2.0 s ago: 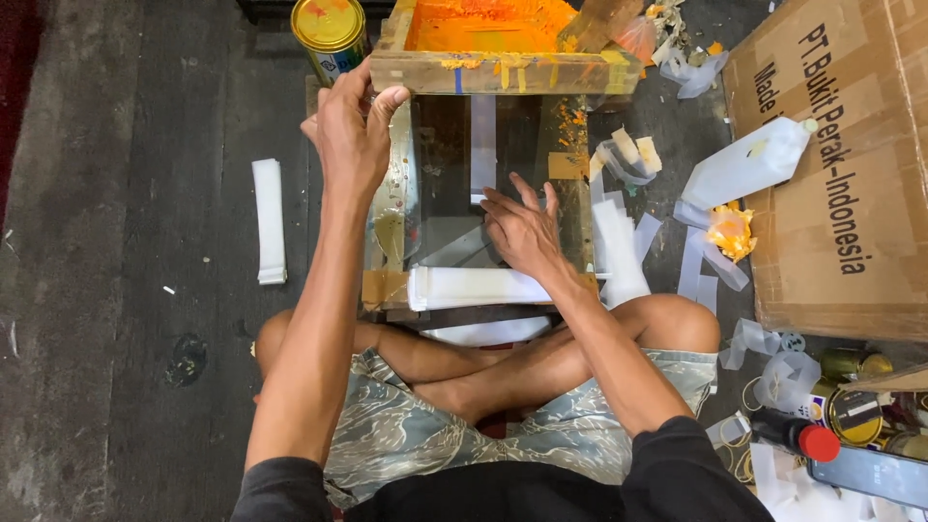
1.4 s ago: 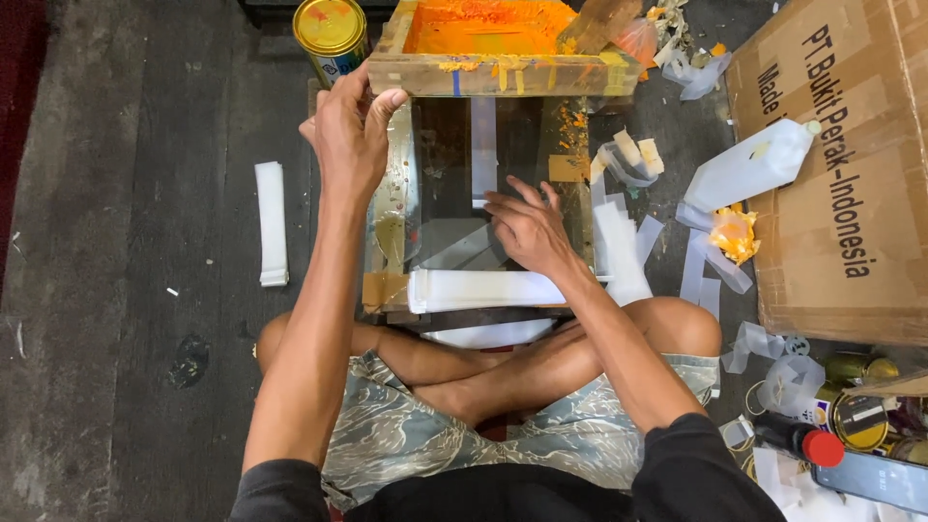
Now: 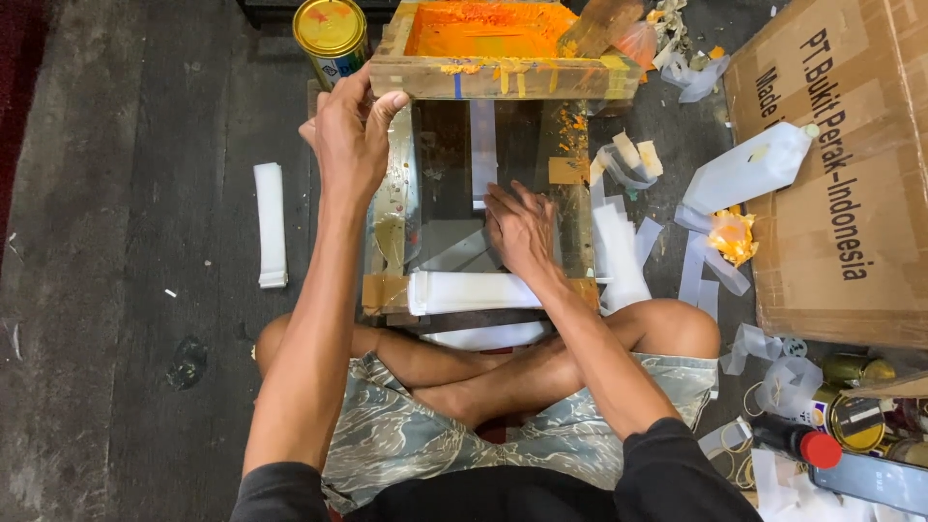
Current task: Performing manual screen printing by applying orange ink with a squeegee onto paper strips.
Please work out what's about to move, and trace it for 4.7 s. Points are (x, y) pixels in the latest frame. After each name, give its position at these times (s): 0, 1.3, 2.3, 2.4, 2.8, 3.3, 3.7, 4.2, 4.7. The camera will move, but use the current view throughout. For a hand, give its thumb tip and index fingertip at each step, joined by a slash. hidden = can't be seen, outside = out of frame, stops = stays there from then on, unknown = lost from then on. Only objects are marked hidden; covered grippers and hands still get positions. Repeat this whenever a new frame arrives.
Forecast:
wooden screen printing frame with orange ink: (496, 36) (485, 119) stops
brown wooden squeegee: (599, 28) (599, 28) (484, 170) (488, 193) (492, 131) (483, 162) (493, 202) (482, 88) (488, 194)
left hand: (402, 91)/(384, 58) (435, 177)/(403, 168) (422, 160)/(402, 153) (420, 159)/(402, 151) (422, 162)/(403, 155) stops
right hand: (491, 212)/(485, 199) (561, 180)/(606, 158) (500, 186)/(488, 173) (501, 207)/(491, 191) (502, 150)/(496, 131) (496, 177)/(484, 163) (500, 214)/(499, 193) (489, 108)/(486, 90) (506, 208)/(495, 193)

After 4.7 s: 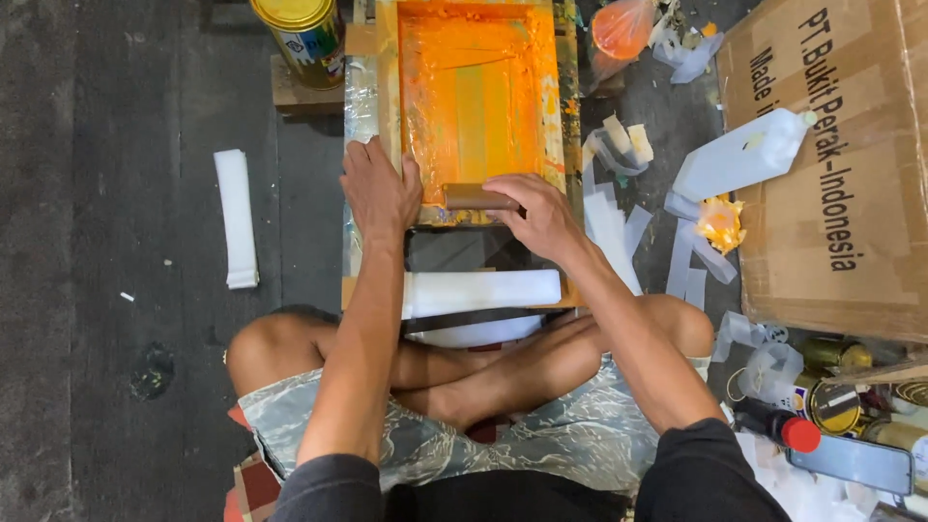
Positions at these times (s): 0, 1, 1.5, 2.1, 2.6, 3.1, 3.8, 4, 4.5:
brown wooden squeegee: (478, 196) (476, 173) (476, 199) (471, 94) (474, 194) (470, 96) (478, 196) (478, 190) (470, 103)
right hand: (495, 204)/(484, 189) (488, 183)/(479, 168) (480, 210)/(479, 189) (480, 104)/(471, 81) (489, 201)/(476, 183) (478, 107)/(464, 90) (489, 207)/(477, 192) (488, 203)/(473, 188) (474, 118)/(464, 95)

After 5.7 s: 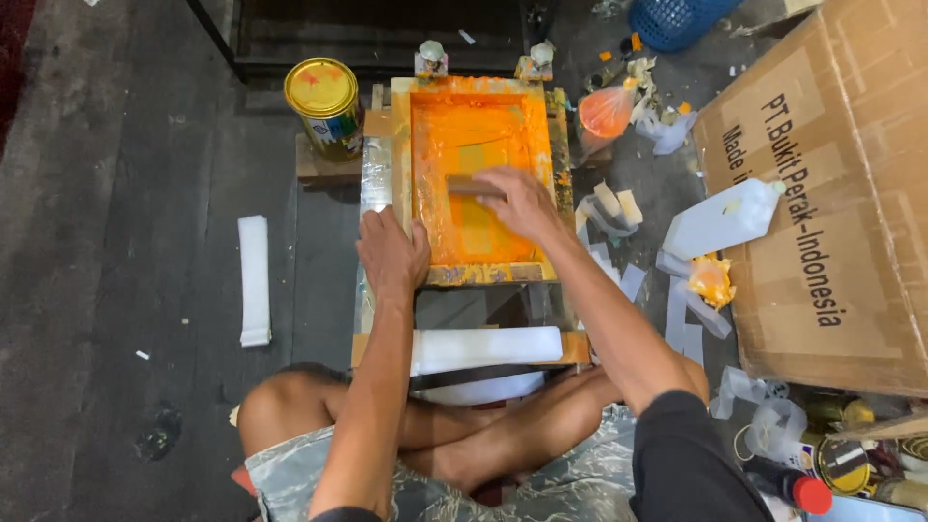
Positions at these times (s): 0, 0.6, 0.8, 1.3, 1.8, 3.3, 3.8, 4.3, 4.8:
brown wooden squeegee: (476, 186) (482, 254) (480, 174) (476, 220) (481, 250) (470, 166) (479, 245) (479, 236) (479, 188)
right hand: (482, 199)/(471, 181) (491, 261)/(480, 249) (485, 190)/(477, 172) (482, 227)/(471, 213) (492, 258)/(482, 247) (476, 180)/(461, 163) (485, 252)/(468, 237) (483, 247)/(468, 239) (475, 199)/(464, 183)

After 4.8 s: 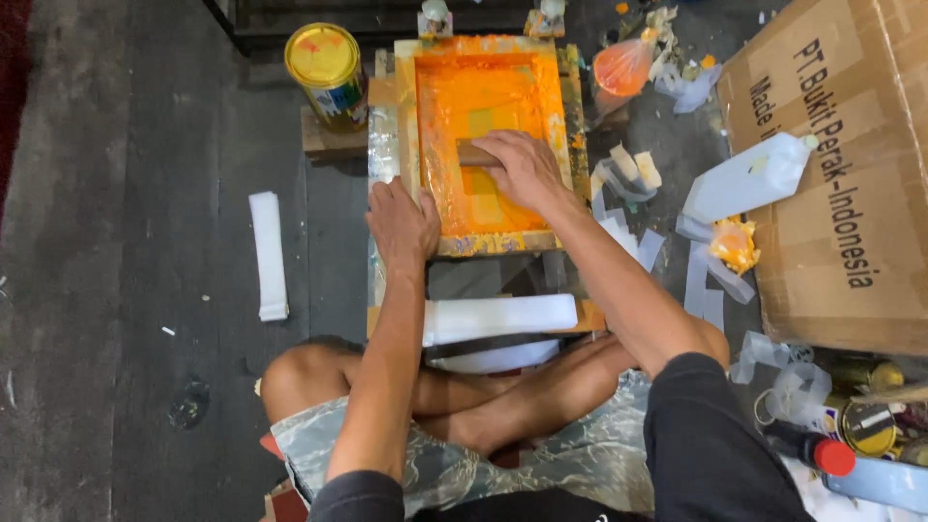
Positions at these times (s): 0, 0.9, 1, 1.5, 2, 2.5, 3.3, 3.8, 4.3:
brown wooden squeegee: (489, 154) (495, 167) (492, 133) (492, 211) (493, 219) (486, 158) (491, 182) (488, 172) (493, 229)
left hand: (421, 189)/(402, 185) (418, 173)/(399, 174) (416, 172)/(399, 172) (415, 171)/(395, 161) (417, 182)/(397, 171) stops
right hand: (485, 166)/(473, 149) (492, 189)/(480, 170) (488, 149)/(480, 124) (489, 222)/(476, 202) (491, 229)/(479, 214) (481, 174)/(469, 155) (489, 193)/(477, 179) (481, 183)/(470, 167) (492, 245)/(475, 223)

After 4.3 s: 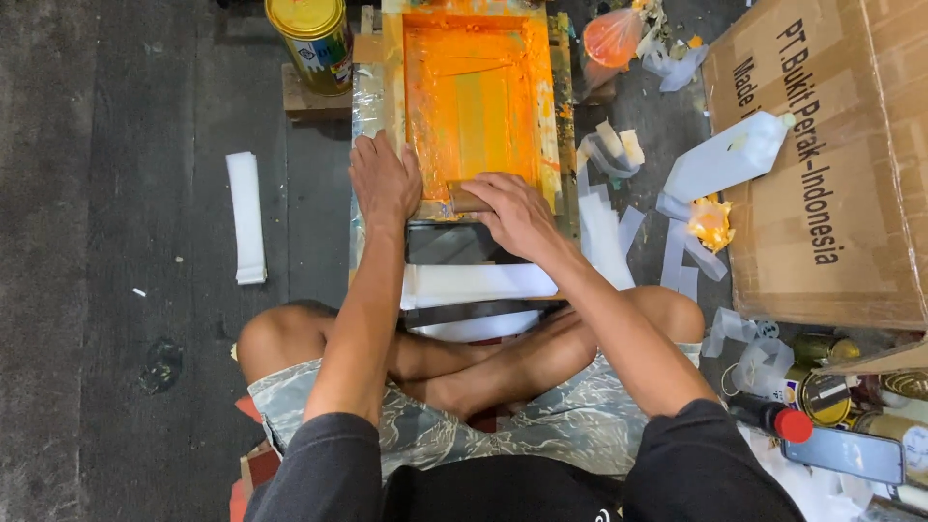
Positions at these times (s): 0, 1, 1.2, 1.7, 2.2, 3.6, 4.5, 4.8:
brown wooden squeegee: (480, 197) (488, 192) (490, 194) (478, 87) (485, 186) (480, 189) (474, 125) (483, 188)
right hand: (479, 213)/(463, 191) (473, 205)/(461, 189) (478, 208)/(462, 191) (472, 111)/(457, 92) (480, 202)/(463, 185) (471, 206)/(459, 188) (468, 152)/(454, 134) (475, 207)/(461, 189)

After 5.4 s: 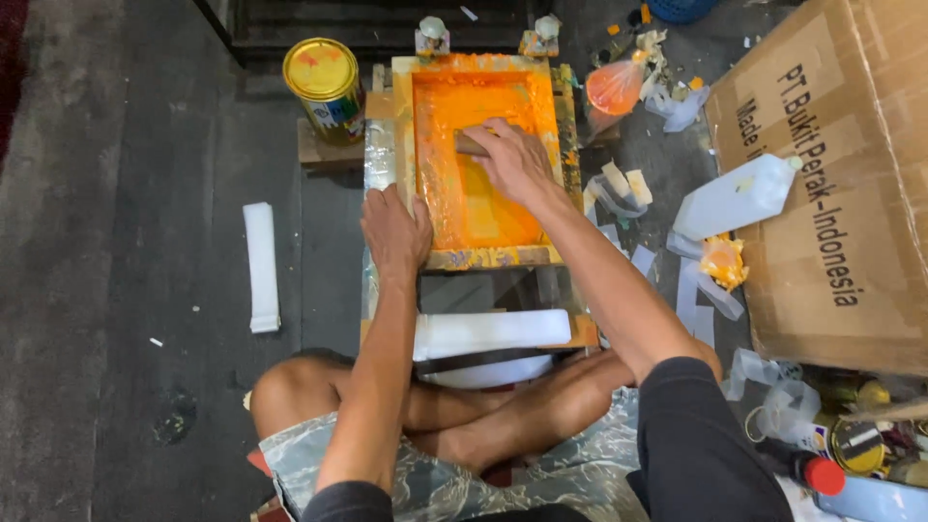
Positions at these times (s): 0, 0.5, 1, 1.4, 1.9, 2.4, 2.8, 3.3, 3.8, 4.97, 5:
wooden screen printing frame with orange ink: (478, 160) (481, 157) (478, 156) (474, 158) (475, 158) (484, 108) (483, 105) (479, 128) (476, 152) (493, 146) (493, 146)
brown wooden squeegee: (484, 142) (484, 241) (494, 253) (555, 220) (593, 173) stops
translucent white paper strip: hidden hidden hidden hidden hidden (480, 212) (476, 226) (459, 276) (516, 204) (278, 254) (278, 252)
left hand: (417, 197)/(396, 190) (417, 196)/(395, 188) (415, 198)/(395, 188) (437, 248)/(394, 220) (438, 272)/(390, 219) (428, 160)/(363, 116) (427, 154)/(363, 113) (434, 197)/(376, 159) (441, 268)/(392, 225) (259, 269)/(258, 266) (260, 267)/(259, 264)
right hand: (474, 157)/(462, 137) (486, 242)/(471, 226) (485, 249)/(474, 231) (537, 203)/(566, 174) (569, 251)/(594, 218) (485, 286)/(475, 245) (481, 284)/(483, 270) (516, 282)/(508, 280) (558, 256)/(543, 237) (287, 263)/(292, 263) (287, 265)/(291, 264)

